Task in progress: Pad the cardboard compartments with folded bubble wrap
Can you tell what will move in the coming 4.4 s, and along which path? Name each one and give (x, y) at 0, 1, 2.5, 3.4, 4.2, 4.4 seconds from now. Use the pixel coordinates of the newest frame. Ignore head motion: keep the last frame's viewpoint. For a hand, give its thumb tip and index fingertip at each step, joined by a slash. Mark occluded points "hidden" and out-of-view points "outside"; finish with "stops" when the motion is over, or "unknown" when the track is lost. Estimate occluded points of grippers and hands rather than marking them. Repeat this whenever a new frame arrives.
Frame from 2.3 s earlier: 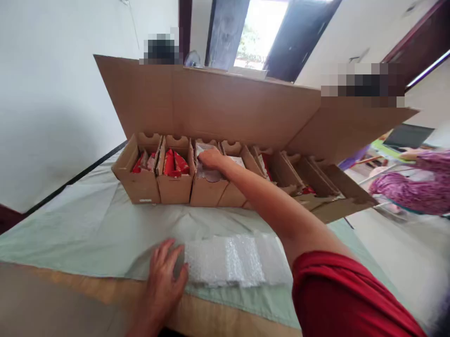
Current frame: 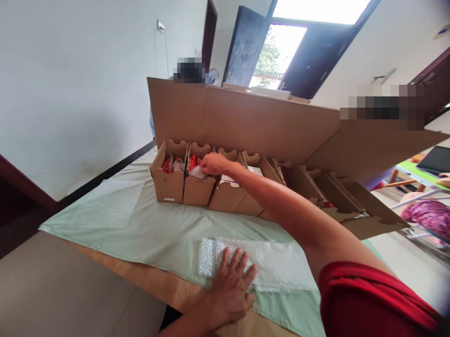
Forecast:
bubble wrap sheet: hidden (245, 291) (255, 260) (255, 260) hidden hidden
bubble wrap sheet: hidden hidden hidden outside (334, 321) (296, 279)
left hand: (260, 298)/(256, 266) (271, 324)/(257, 291) (199, 257)/(204, 246) (253, 326)/(245, 298) (250, 272)/(242, 269) (245, 262)/(241, 241)

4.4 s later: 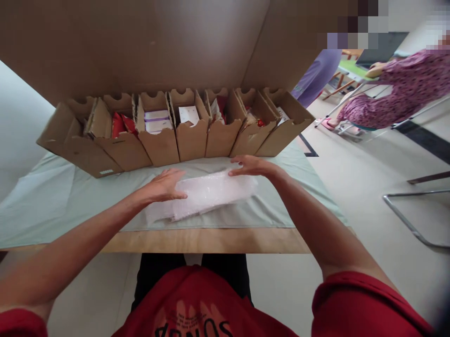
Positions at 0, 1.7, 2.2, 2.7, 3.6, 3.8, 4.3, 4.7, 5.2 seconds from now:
stack of folded bubble wrap: (204, 200) (6, 196) (25, 195) (10, 205) stops
bubble wrap sheet: (207, 190) (4, 194) (24, 191) (10, 203) stops
left hand: (184, 195)/(185, 180) (24, 190)/(14, 199) (47, 186)/(22, 178) (82, 171)/(61, 157) (69, 156)/(60, 142) (104, 147)/(103, 132) (101, 143)/(104, 136) (168, 141)/(175, 129) (187, 131)/(191, 130)
right hand: (229, 176)/(230, 167) (58, 162)/(46, 154) (185, 203)/(187, 199) (206, 223)/(208, 219) (212, 221)/(212, 217) (189, 195)/(188, 191) (174, 160)/(174, 150) (217, 147)/(216, 143) (238, 150)/(237, 142)

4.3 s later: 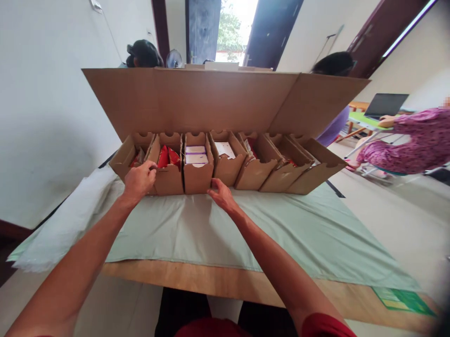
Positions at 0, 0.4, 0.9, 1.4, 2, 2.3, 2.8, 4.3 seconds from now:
left hand: (154, 171)/(156, 165) (215, 176)/(221, 166) (227, 168)/(228, 166) (255, 201)/(258, 193) (217, 205)/(217, 191) (222, 207)/(224, 200) (208, 207)/(211, 202) unknown
right hand: (209, 191)/(208, 181) (253, 184)/(250, 180) (271, 188)/(269, 180) (316, 207)/(309, 207) (260, 197)/(254, 195) (235, 171)/(233, 162) (232, 171)/(225, 167) unknown

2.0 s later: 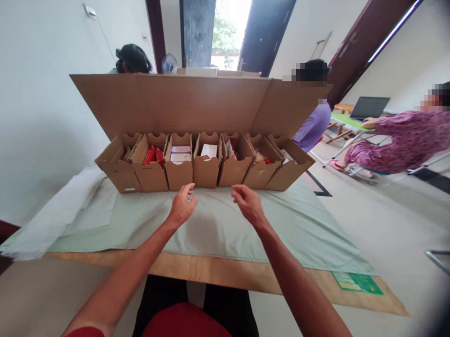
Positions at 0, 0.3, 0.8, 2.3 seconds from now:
left hand: (196, 198)/(197, 186) (201, 201)/(204, 194) (189, 200)/(192, 196) unknown
right hand: (232, 190)/(230, 189) (214, 167)/(213, 160) (212, 168)/(207, 165) unknown

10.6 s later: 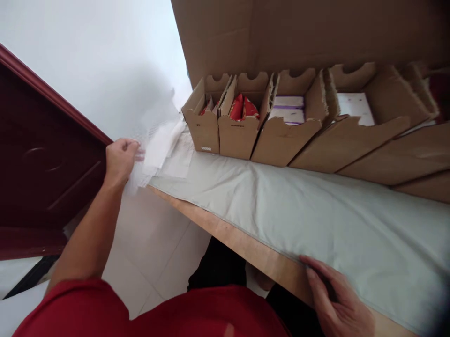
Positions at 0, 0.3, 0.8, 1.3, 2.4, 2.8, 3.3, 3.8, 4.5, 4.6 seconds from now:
bubble wrap sheet: (151, 150) (186, 203) (339, 281) (371, 269) (350, 261) (350, 261) (376, 293) (347, 277) (340, 275) (336, 272)
left hand: (139, 144)/(141, 147) (170, 211)/(177, 208) (299, 310)/(292, 303) (304, 248)/(310, 236) (264, 231)/(263, 211) (279, 265)/(289, 245) (294, 245)/(281, 245) (282, 227)/(277, 228) (270, 225)/(267, 212) (270, 224)/(267, 212)
right hand: (309, 272)/(303, 260) (266, 261)/(253, 235) (388, 270)/(374, 254) (403, 255)/(404, 231) outside outside outside outside outside unknown

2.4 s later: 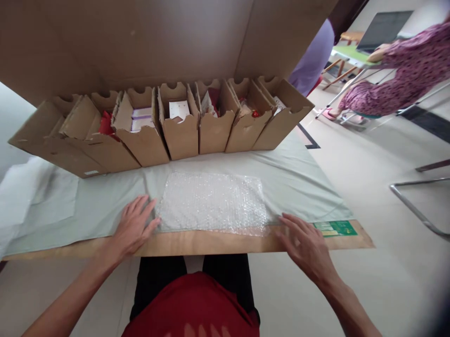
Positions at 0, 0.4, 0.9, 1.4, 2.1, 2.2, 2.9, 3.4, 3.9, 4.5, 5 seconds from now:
bubble wrap sheet: (214, 202) (214, 202) (221, 213) (218, 212) (220, 213) (219, 213) (223, 212) (220, 210) (217, 212) (220, 212) (209, 216)
cardboard compartment with white printed carton: (283, 113) (283, 113) (283, 113) (283, 113) (283, 113) (283, 113) (282, 149) (239, 143) (245, 142) stops
left hand: (161, 216)/(161, 200) (179, 233)/(182, 214) (172, 214)/(169, 219) (171, 205)/(171, 208) (169, 207)/(166, 199) (169, 207)/(167, 199) (169, 208)/(170, 201) (169, 208)/(169, 200) (195, 217)/(198, 200) (185, 208)/(188, 200) (165, 229)/(160, 235)
right hand: (275, 229)/(272, 216) (262, 229)/(252, 227) (273, 241)/(268, 214) (266, 216)/(267, 211) (283, 176)/(289, 166) (293, 134)/(301, 117) (260, 141)/(263, 140) (214, 115)/(210, 120) (219, 216)/(211, 207) (266, 213)/(266, 204) (254, 204)/(252, 202)

